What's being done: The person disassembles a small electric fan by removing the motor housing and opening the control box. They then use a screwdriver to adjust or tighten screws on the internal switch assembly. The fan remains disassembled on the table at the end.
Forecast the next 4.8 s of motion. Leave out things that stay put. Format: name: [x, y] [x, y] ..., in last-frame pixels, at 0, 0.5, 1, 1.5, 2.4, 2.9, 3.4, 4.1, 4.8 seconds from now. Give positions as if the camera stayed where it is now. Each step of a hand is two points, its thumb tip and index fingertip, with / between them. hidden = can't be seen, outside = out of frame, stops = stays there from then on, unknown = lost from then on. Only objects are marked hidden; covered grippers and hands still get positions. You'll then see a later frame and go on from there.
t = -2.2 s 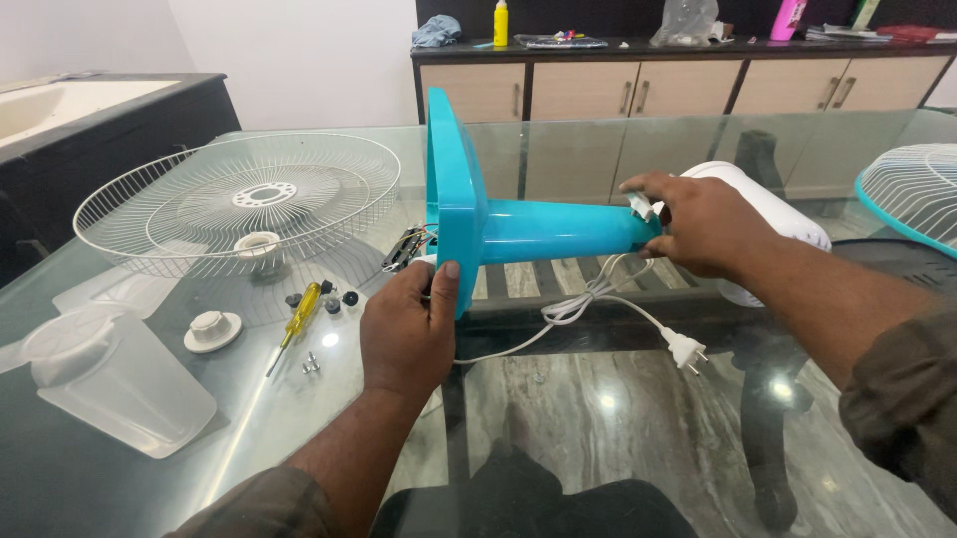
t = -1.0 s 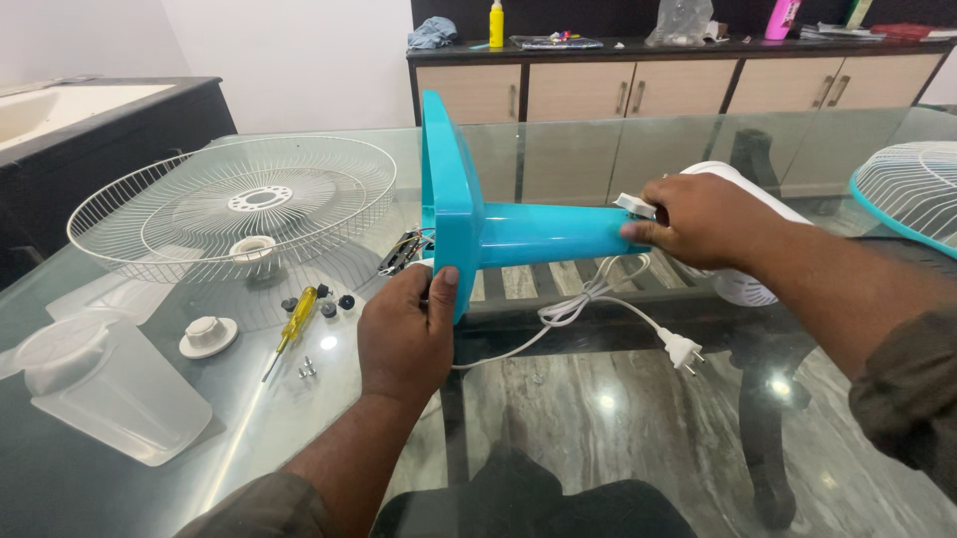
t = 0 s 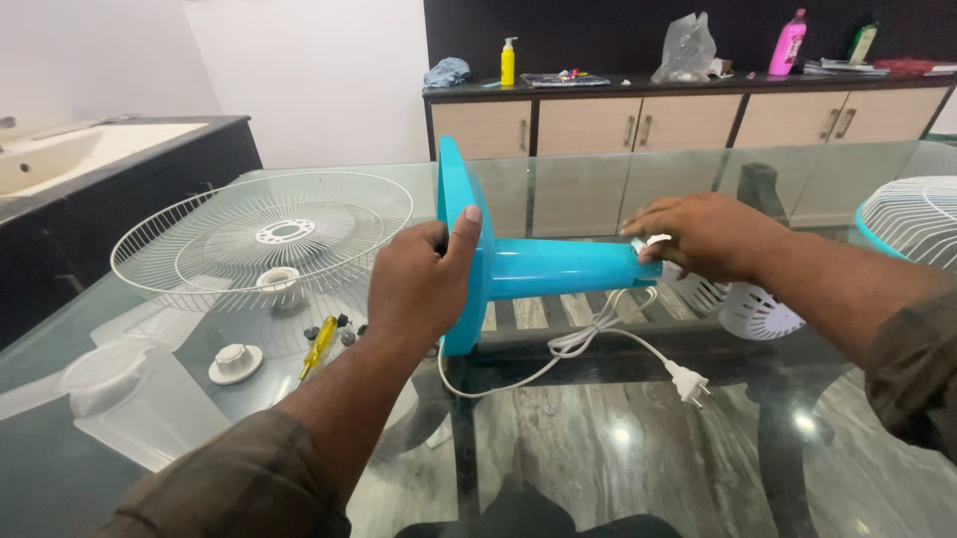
left hand: [474, 214]/[457, 268] [474, 207]/[463, 261] [473, 179]/[466, 222] [469, 181]/[469, 220] [472, 180]/[462, 208] [472, 179]/[460, 207] [468, 180]/[461, 208] [467, 176]/[481, 212] [491, 181]/[496, 221]
right hand: [643, 259]/[624, 235] [616, 237]/[651, 242] [621, 239]/[650, 258] [629, 212]/[666, 252] [663, 263]/[625, 237] [656, 266]/[635, 237] [634, 231]/[672, 263] [637, 234]/[666, 281] [654, 249]/[640, 255]

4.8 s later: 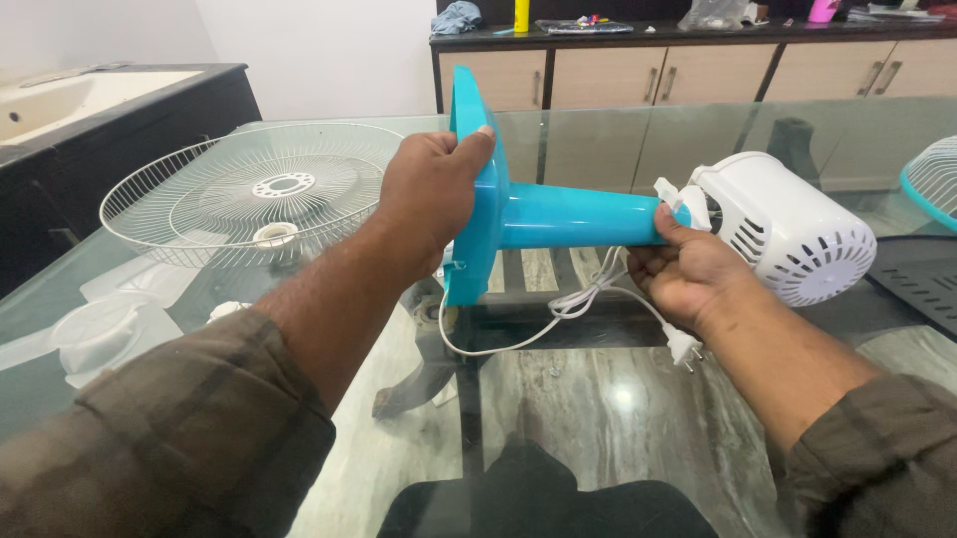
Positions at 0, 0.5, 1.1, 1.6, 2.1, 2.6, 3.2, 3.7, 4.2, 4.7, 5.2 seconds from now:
teal fan body with white motor: [562, 215] [554, 222] [548, 214] [555, 208] [557, 207] [562, 199] [553, 189] [577, 186] [612, 192] [629, 194] [622, 184]
black push-button switch assembly: [415, 237] [415, 237] [415, 237] [415, 237] [415, 237] [444, 248] [568, 279] stops
left hand: [486, 127]/[492, 173] [475, 143]/[484, 181] [396, 166]/[433, 216] [442, 266]/[441, 282] [498, 326]/[508, 292] [439, 282]/[439, 266] [424, 284]/[418, 266] [433, 286]/[425, 271] [440, 289]/[432, 275] [457, 288]/[448, 286] [460, 291]/[454, 292]
right hand: [661, 205]/[646, 213] [654, 213]/[641, 225] [763, 252]/[809, 257] [746, 248]/[783, 261] [735, 216]/[769, 222] [709, 195]/[708, 218] [524, 275]/[590, 219] [609, 273]/[620, 216] [693, 259]/[684, 223] [703, 249]/[706, 221] [618, 275]/[644, 275]

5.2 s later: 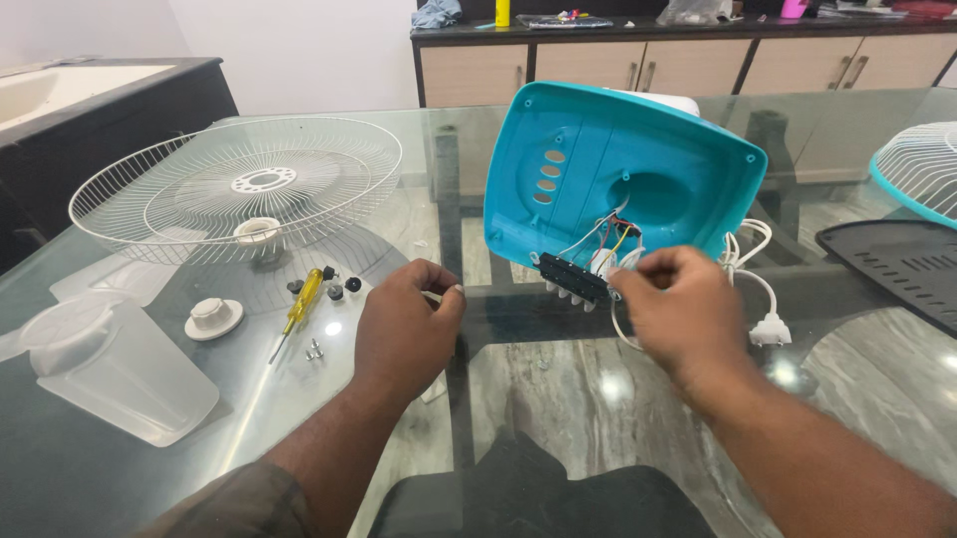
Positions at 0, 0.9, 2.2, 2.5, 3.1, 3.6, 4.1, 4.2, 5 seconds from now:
teal fan body with white motor: [624, 182] [624, 182] [624, 182] [611, 180] [615, 189] [589, 186] [555, 195] [553, 200] [551, 210]
black push-button switch assembly: [571, 278] [567, 261] [541, 182] [533, 182] [536, 187] [516, 190] [500, 209] [498, 212] [499, 223]
left hand: [457, 291]/[451, 292] [548, 286]/[536, 297] [534, 221]/[523, 190] [524, 219]/[492, 209] [528, 224]/[482, 194] [517, 225]/[467, 198] [506, 251]/[450, 250] [508, 253]/[452, 253] [487, 301]/[441, 254]
right hand: [615, 273]/[641, 272] [576, 287]/[590, 270] [574, 275]/[577, 278] [570, 279]/[573, 286] [634, 254]/[709, 229] [609, 266]/[722, 191] [587, 275]/[674, 187] [588, 278]/[672, 192] [609, 288]/[650, 241]

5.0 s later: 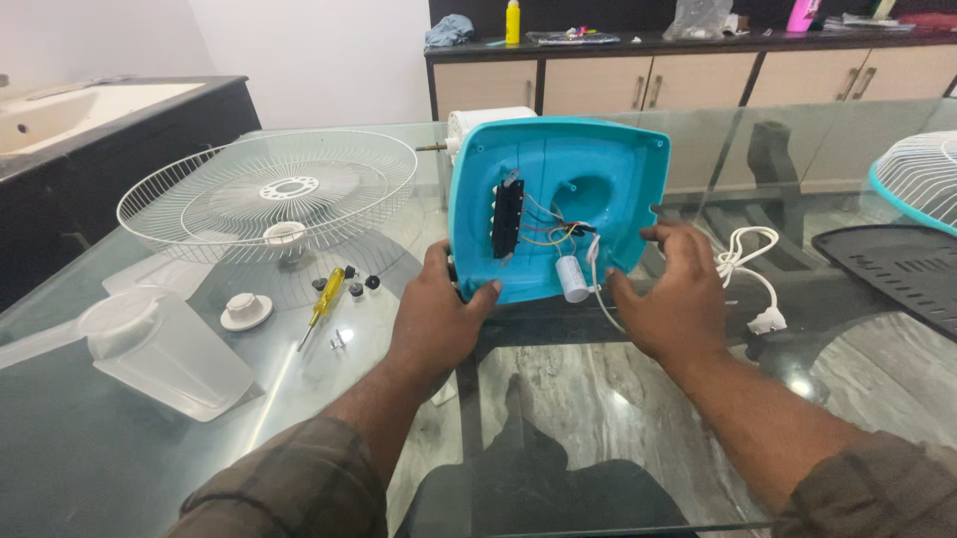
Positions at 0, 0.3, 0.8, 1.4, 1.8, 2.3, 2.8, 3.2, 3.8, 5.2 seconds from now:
left hand: [495, 286]/[453, 244] [494, 284]/[455, 248] [488, 270]/[444, 232] [529, 195]/[474, 178] [534, 190]/[485, 164] [526, 196]/[479, 173] [464, 275]/[430, 241] [337, 354]/[324, 336] [338, 353]/[323, 341] [393, 342]/[392, 341]
right hand: [610, 277]/[648, 233] [575, 311]/[582, 294] [570, 316]/[577, 299] [560, 326]/[568, 316] [564, 326]/[570, 317] [569, 330]/[572, 322] [564, 333]/[571, 323] [562, 335]/[569, 324] [491, 361]/[476, 346] [467, 327]/[472, 323]

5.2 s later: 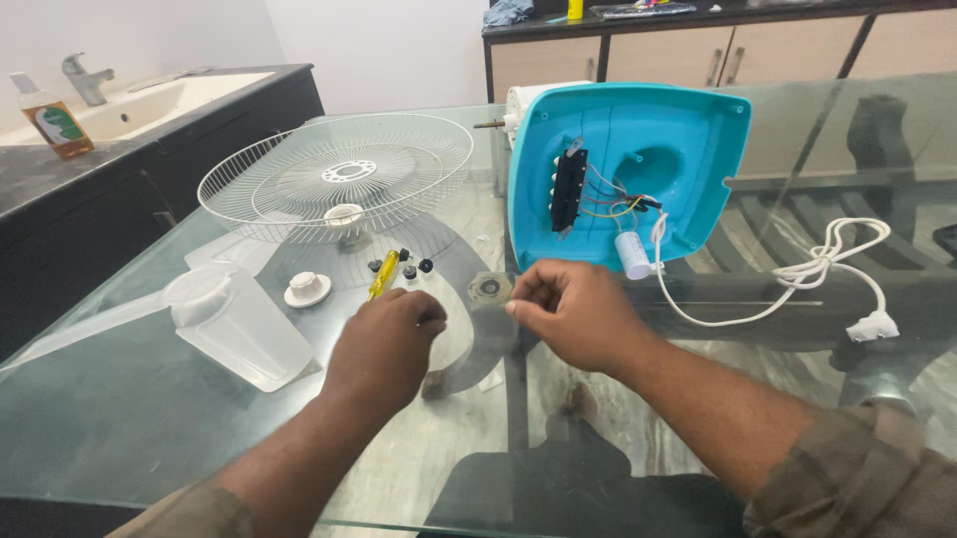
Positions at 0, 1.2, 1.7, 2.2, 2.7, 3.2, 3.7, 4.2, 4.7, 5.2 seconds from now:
small silver screw: hidden [609, 219] [581, 229] [573, 232] [568, 240] [570, 237] [567, 234] [562, 233] stops
left hand: [441, 323]/[440, 322] [464, 283]/[456, 267] [471, 288]/[454, 269] [468, 281]/[440, 254] [546, 243]/[486, 195] [557, 237]/[538, 231] [558, 237]/[535, 235] [556, 238]/[533, 242] [554, 237]/[531, 243] [552, 238]/[525, 245]
right hand: [514, 310]/[519, 306] [598, 232]/[597, 235] [588, 233]/[585, 237] [582, 241]/[577, 235] [575, 250]/[573, 239] [576, 247]/[574, 243] [567, 240]/[567, 236] [564, 239]/[564, 237] stops

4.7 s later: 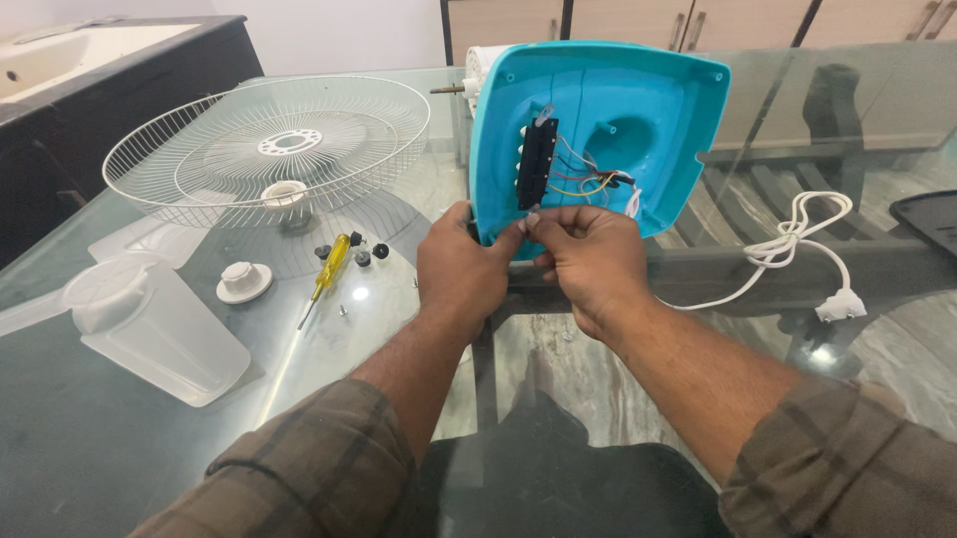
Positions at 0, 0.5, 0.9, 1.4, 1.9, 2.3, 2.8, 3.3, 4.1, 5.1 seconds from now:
yellow screwdriver: [327, 273] [327, 273] [327, 273] [327, 273] [327, 273] [336, 261] [323, 261] [326, 249] [551, 368] [546, 355]
left hand: [524, 223]/[499, 229] [522, 224]/[493, 232] [522, 223]/[493, 234] [519, 221]/[489, 225] [498, 227]/[453, 194] [365, 253]/[348, 242] [310, 286]/[309, 265] [321, 258]/[316, 238] [526, 389]/[569, 363] [516, 232]/[531, 229]

